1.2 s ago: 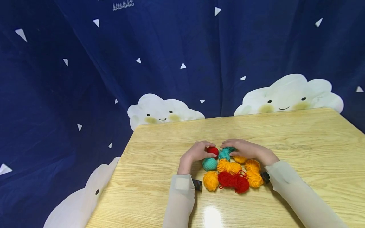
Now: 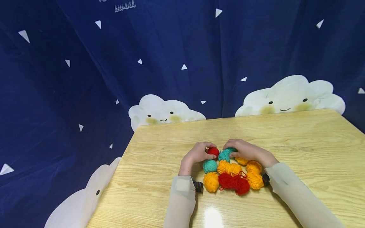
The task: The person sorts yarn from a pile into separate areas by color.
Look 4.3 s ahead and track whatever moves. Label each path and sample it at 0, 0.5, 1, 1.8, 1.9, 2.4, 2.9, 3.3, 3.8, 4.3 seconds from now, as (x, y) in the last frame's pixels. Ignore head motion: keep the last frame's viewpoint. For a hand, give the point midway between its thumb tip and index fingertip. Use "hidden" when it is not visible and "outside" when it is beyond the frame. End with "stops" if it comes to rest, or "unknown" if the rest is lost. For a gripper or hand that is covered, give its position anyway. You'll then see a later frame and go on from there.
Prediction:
small red yarn ball: (213, 153) (213, 152) (211, 148) (208, 144) (208, 144) (210, 148) (210, 149) (211, 150) stops
teal yarn skein: (227, 154) (227, 154) (227, 152) (227, 148) (227, 148) (228, 146) (229, 144) (230, 144) stops
left hand: (218, 152) (217, 151) (216, 147) (212, 142) (212, 143) (214, 147) (214, 148) (215, 149) stops
right hand: (227, 153) (227, 154) (227, 152) (227, 146) (227, 146) (228, 144) (230, 142) (230, 142) (231, 142) (233, 141)

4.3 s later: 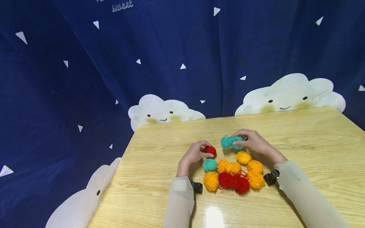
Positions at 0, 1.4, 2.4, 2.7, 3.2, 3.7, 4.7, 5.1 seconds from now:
teal yarn skein: (232, 142) (247, 139) (262, 135) (268, 134) (278, 132) (284, 132) (289, 134) (289, 136)
right hand: (233, 140) (248, 137) (264, 132) (270, 131) (279, 130) (285, 129) (290, 131) (289, 133)

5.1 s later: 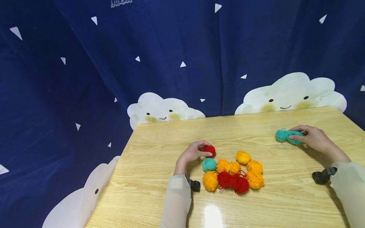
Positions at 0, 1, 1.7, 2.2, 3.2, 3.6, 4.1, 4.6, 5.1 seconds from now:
small red yarn ball: (209, 151) (209, 151) (209, 148) (204, 147) (193, 145) (190, 144) (185, 142) (184, 142) (182, 142)
left hand: (213, 150) (213, 149) (213, 146) (208, 145) (196, 143) (193, 142) (189, 141) (187, 140) (186, 140)

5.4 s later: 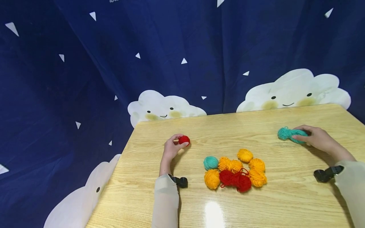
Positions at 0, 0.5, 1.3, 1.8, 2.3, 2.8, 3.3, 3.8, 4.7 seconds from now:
right hand: (293, 132) (294, 132) (291, 131) (283, 128) (269, 131) (256, 137) (247, 146) (242, 153) (240, 154)

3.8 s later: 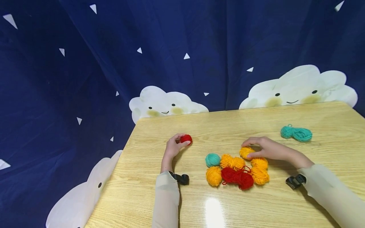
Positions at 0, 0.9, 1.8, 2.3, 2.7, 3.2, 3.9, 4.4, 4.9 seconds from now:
small yellow yarn ball: (247, 153) (246, 153) (245, 149) (245, 144) (245, 140) (245, 135) stops
right hand: (244, 151) (243, 152) (242, 147) (243, 141) (242, 137) (243, 132) stops

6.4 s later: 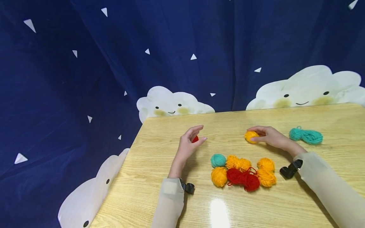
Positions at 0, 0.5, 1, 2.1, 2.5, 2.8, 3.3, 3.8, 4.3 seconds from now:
red yarn skein: (244, 179) (244, 179) (244, 179) (243, 179) (243, 179) (244, 180) (243, 180) (244, 173) (242, 168)
left hand: (206, 132) (221, 141) (234, 157) (241, 177) (241, 178) (241, 180) (241, 178) (241, 172) (238, 167)

